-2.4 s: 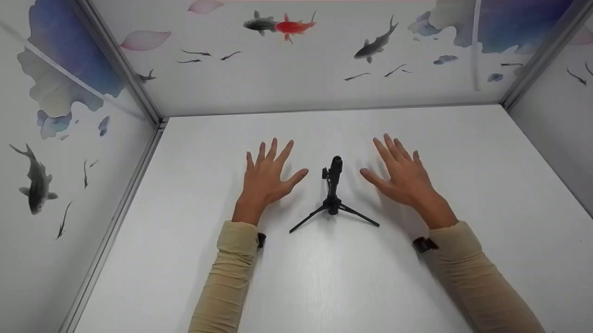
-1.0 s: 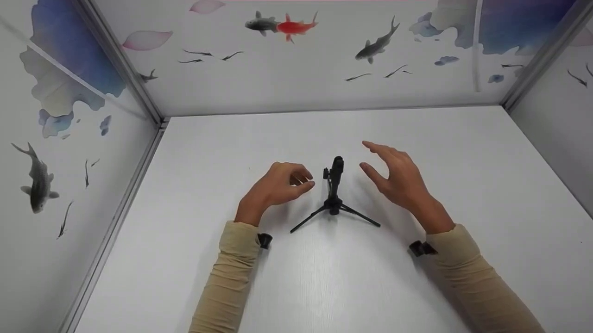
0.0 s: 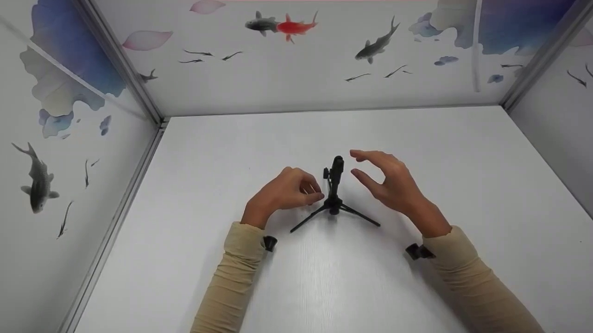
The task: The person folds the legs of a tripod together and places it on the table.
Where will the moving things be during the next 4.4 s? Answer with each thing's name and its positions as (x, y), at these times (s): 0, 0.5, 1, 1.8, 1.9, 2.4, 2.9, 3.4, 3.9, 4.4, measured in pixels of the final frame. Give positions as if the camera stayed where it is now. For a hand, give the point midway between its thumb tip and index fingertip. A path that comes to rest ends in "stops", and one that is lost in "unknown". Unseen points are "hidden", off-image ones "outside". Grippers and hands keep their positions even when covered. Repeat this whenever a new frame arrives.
left hand: (326, 199) (330, 204) (331, 207) stops
right hand: (357, 166) (351, 170) (344, 176) (341, 180) stops

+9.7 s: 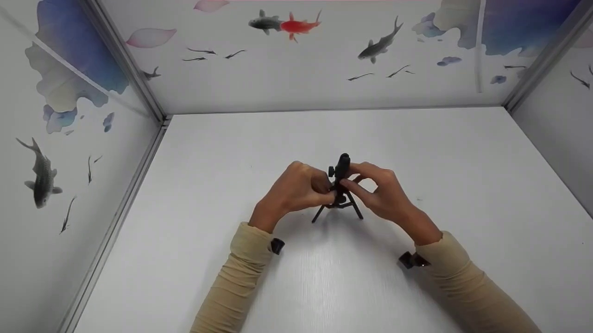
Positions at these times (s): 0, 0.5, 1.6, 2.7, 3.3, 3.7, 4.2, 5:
right hand: (345, 178) (345, 178) (345, 177) (356, 173) (345, 203) stops

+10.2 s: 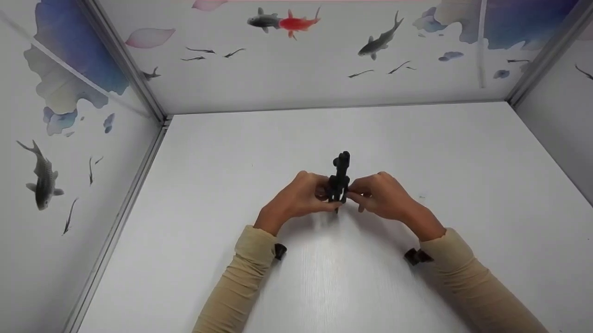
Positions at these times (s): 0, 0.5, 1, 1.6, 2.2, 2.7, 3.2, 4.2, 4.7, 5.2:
small black tripod: (339, 182) (339, 182) (339, 181) (340, 181) (340, 182) (338, 180) (339, 183) (335, 178) (331, 176) (326, 172)
left hand: (345, 200) (343, 199) (343, 199) (343, 199) (344, 199) (346, 162) (351, 161) (344, 160) (337, 156) (319, 147)

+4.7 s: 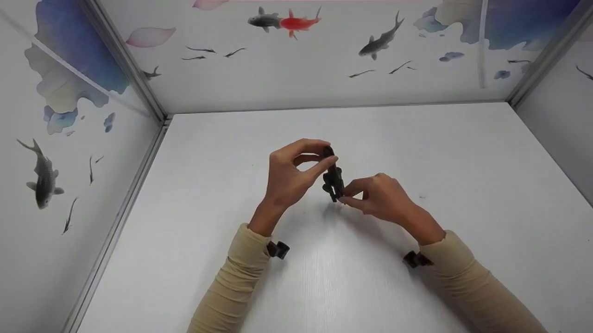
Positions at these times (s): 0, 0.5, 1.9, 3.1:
small black tripod: (332, 176) (326, 172) (328, 181) (327, 192)
left hand: (337, 156) (319, 147) (300, 173) (298, 190)
right hand: (346, 201) (349, 191) (365, 193) (363, 194)

